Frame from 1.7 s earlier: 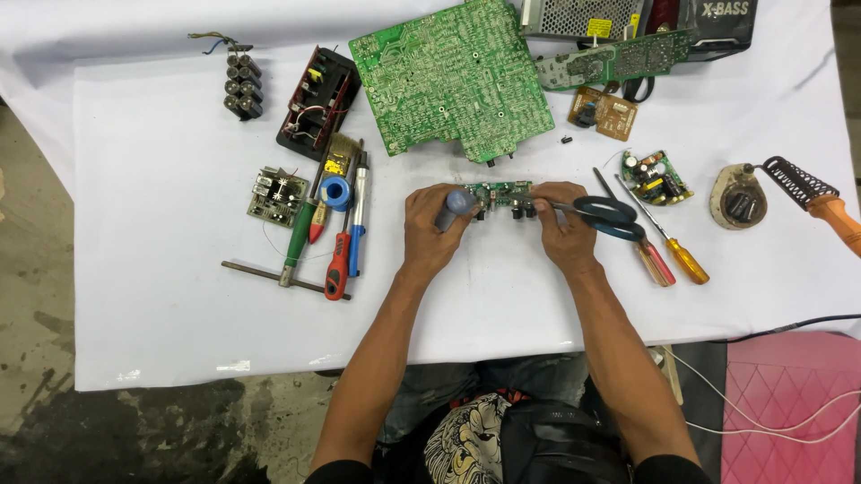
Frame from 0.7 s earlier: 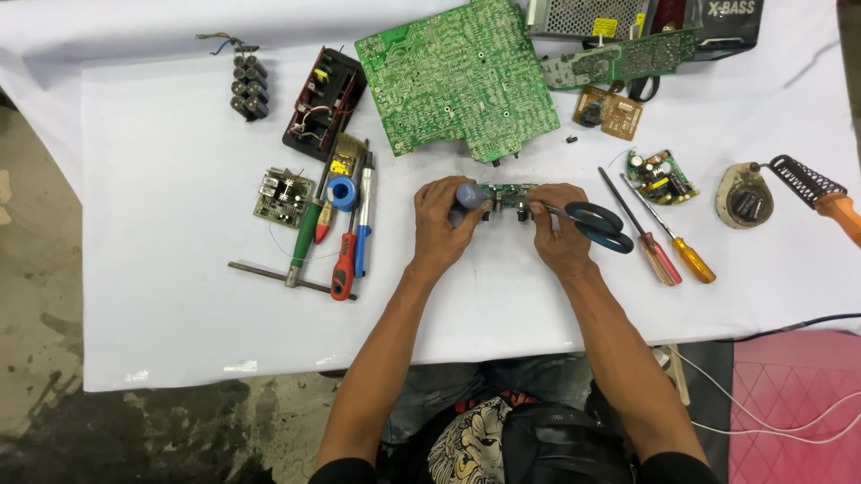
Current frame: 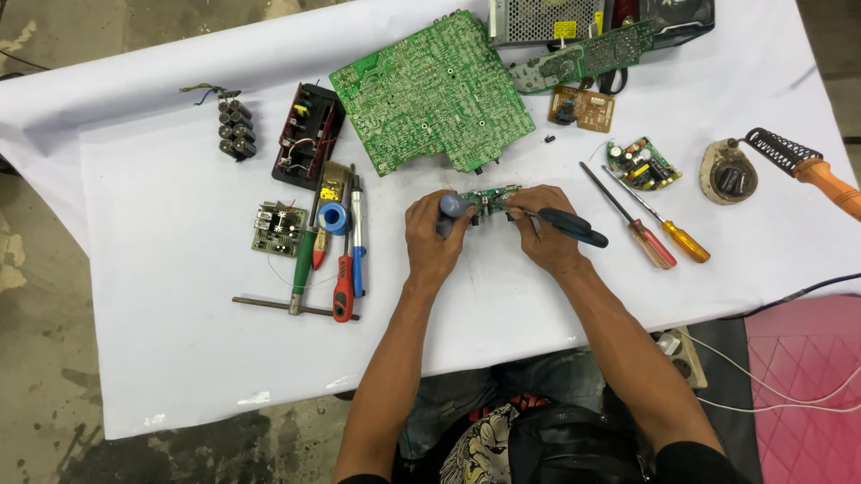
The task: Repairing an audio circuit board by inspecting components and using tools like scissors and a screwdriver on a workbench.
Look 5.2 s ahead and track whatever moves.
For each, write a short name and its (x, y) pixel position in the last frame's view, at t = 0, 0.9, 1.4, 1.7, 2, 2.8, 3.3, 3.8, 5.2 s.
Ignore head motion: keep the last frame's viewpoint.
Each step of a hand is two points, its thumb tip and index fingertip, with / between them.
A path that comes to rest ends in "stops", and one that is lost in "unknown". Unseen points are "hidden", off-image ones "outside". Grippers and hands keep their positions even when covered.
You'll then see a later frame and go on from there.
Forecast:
scissors with black and teal handles: (552, 219) (553, 218) (532, 213) (533, 216) (535, 214) (549, 219) (557, 217) (558, 216) (549, 220)
small green audio circuit board with knobs: (491, 200) (488, 204) (476, 206) (475, 206) (474, 206) (486, 205) stops
right hand: (511, 206)/(508, 203) (512, 204)/(509, 201) (493, 202)/(492, 198) (491, 206)/(490, 201) (492, 206)/(490, 201) (509, 208)/(508, 207) (519, 202)/(515, 201) (521, 202)/(518, 199) (510, 203)/(510, 201)

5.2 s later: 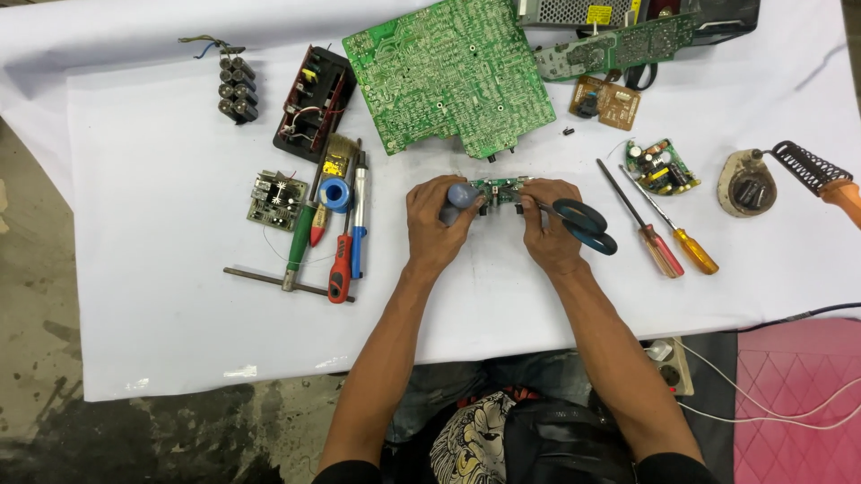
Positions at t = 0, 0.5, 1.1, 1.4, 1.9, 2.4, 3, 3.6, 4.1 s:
scissors with black and teal handles: (562, 216) (572, 215) (571, 217) (585, 210) (597, 196) (600, 197) (606, 193) (604, 196) (599, 201)
right hand: (524, 195)/(523, 192) (532, 197)/(528, 195) (534, 197)/(530, 195) (544, 194)/(538, 192) (554, 183)/(547, 183) (559, 184)/(549, 184) (567, 179)/(556, 181) (565, 179)/(551, 182) (558, 187)/(550, 185)

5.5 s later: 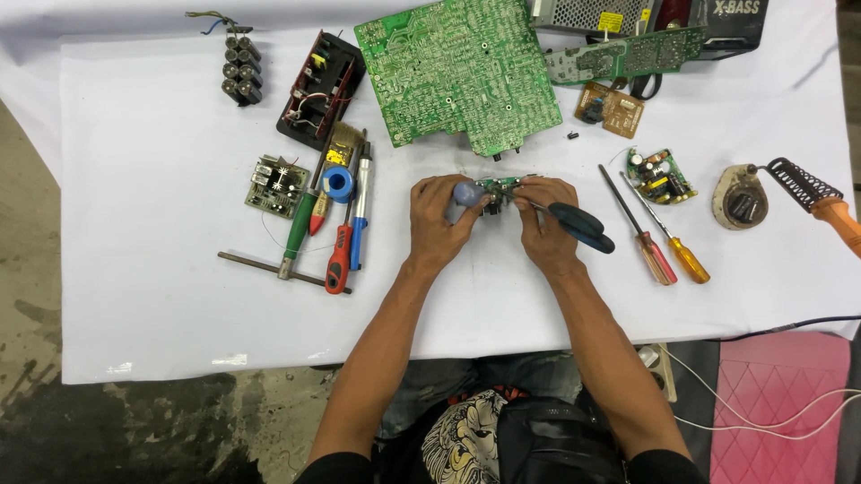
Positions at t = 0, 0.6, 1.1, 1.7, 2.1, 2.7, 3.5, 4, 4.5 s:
scissors with black and teal handles: (558, 216) (580, 220) (576, 214) (573, 207) (566, 212) (572, 209) (572, 215) (573, 213) (565, 212)
screwdriver with blue-gray handle: (463, 198) (464, 197) (459, 192) (453, 190) (452, 189) (458, 190) (460, 178) stops
left hand: (488, 198)/(472, 185) (485, 201)/(472, 186) (483, 193)/(468, 179) (476, 191)/(463, 178) (476, 191)/(459, 176) (484, 193)/(468, 176) (482, 183)/(468, 167) stops
right hand: (517, 197)/(518, 193) (539, 199)/(535, 196) (541, 193)/(536, 189) (536, 189)/(534, 185) (531, 189)/(530, 186) (537, 189)/(530, 186) (532, 193)/(532, 189) (541, 190)/(538, 188) (534, 189)/(530, 186)

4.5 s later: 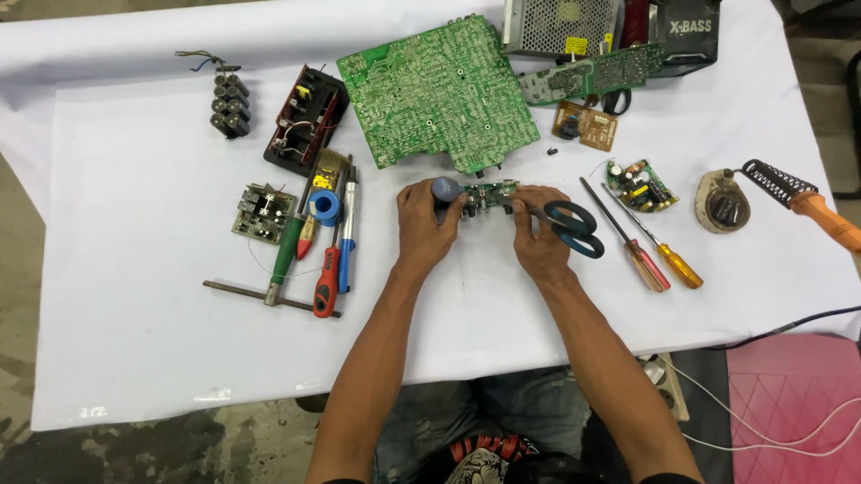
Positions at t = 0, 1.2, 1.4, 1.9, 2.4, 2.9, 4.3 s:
scissors with black and teal handles: (549, 221) (571, 162) (582, 160) (586, 161) (584, 163) (578, 167) (557, 183)
right hand: (516, 200)/(512, 197) (532, 167)/(523, 173) (543, 161)/(533, 168) (549, 155)/(537, 162) (548, 158)/(536, 166) (542, 158)/(534, 165) (519, 179)/(512, 179)

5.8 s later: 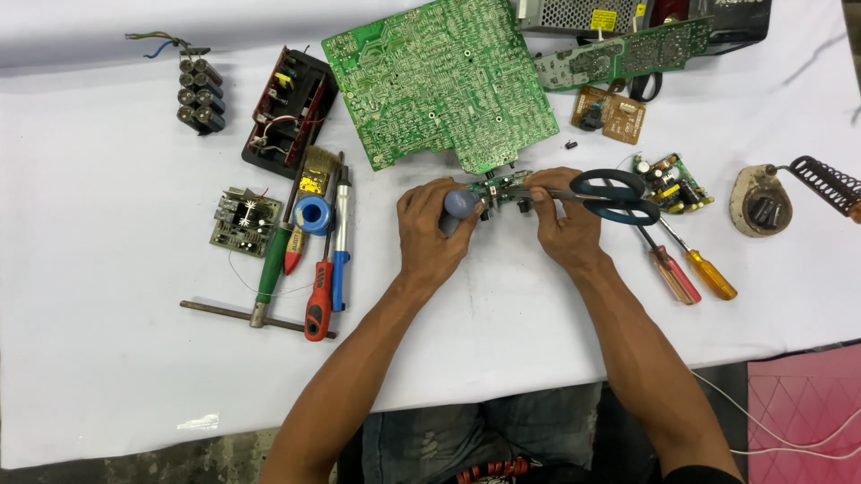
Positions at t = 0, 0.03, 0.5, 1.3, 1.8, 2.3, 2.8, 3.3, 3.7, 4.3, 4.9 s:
scissors with black and teal handles: (581, 196) (581, 197) (586, 191) (606, 173) (603, 181) (593, 187) (587, 192) (559, 207) (568, 202) (570, 197) (587, 190)
right hand: (534, 185)/(528, 187) (536, 183)/(529, 185) (539, 181)/(534, 182) (566, 164)/(552, 170) (561, 172)/(547, 176) (544, 178)/(532, 182) (539, 184)/(528, 186) (510, 194)/(506, 192) (521, 190)/(512, 190) (520, 192)/(514, 192) (543, 181)/(533, 185)

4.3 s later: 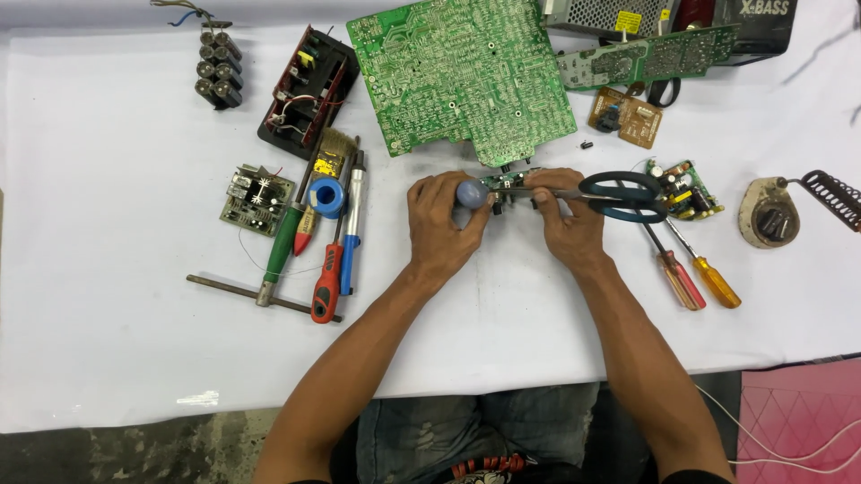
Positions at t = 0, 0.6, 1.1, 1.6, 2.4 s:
scissors with black and teal handles: (587, 195) (604, 189) (602, 193) (602, 193) (599, 286)
right hand: (537, 187)/(530, 186) (561, 177)/(550, 181) (557, 179)/(548, 184) (557, 180)/(547, 182) (615, 255)/(586, 248)

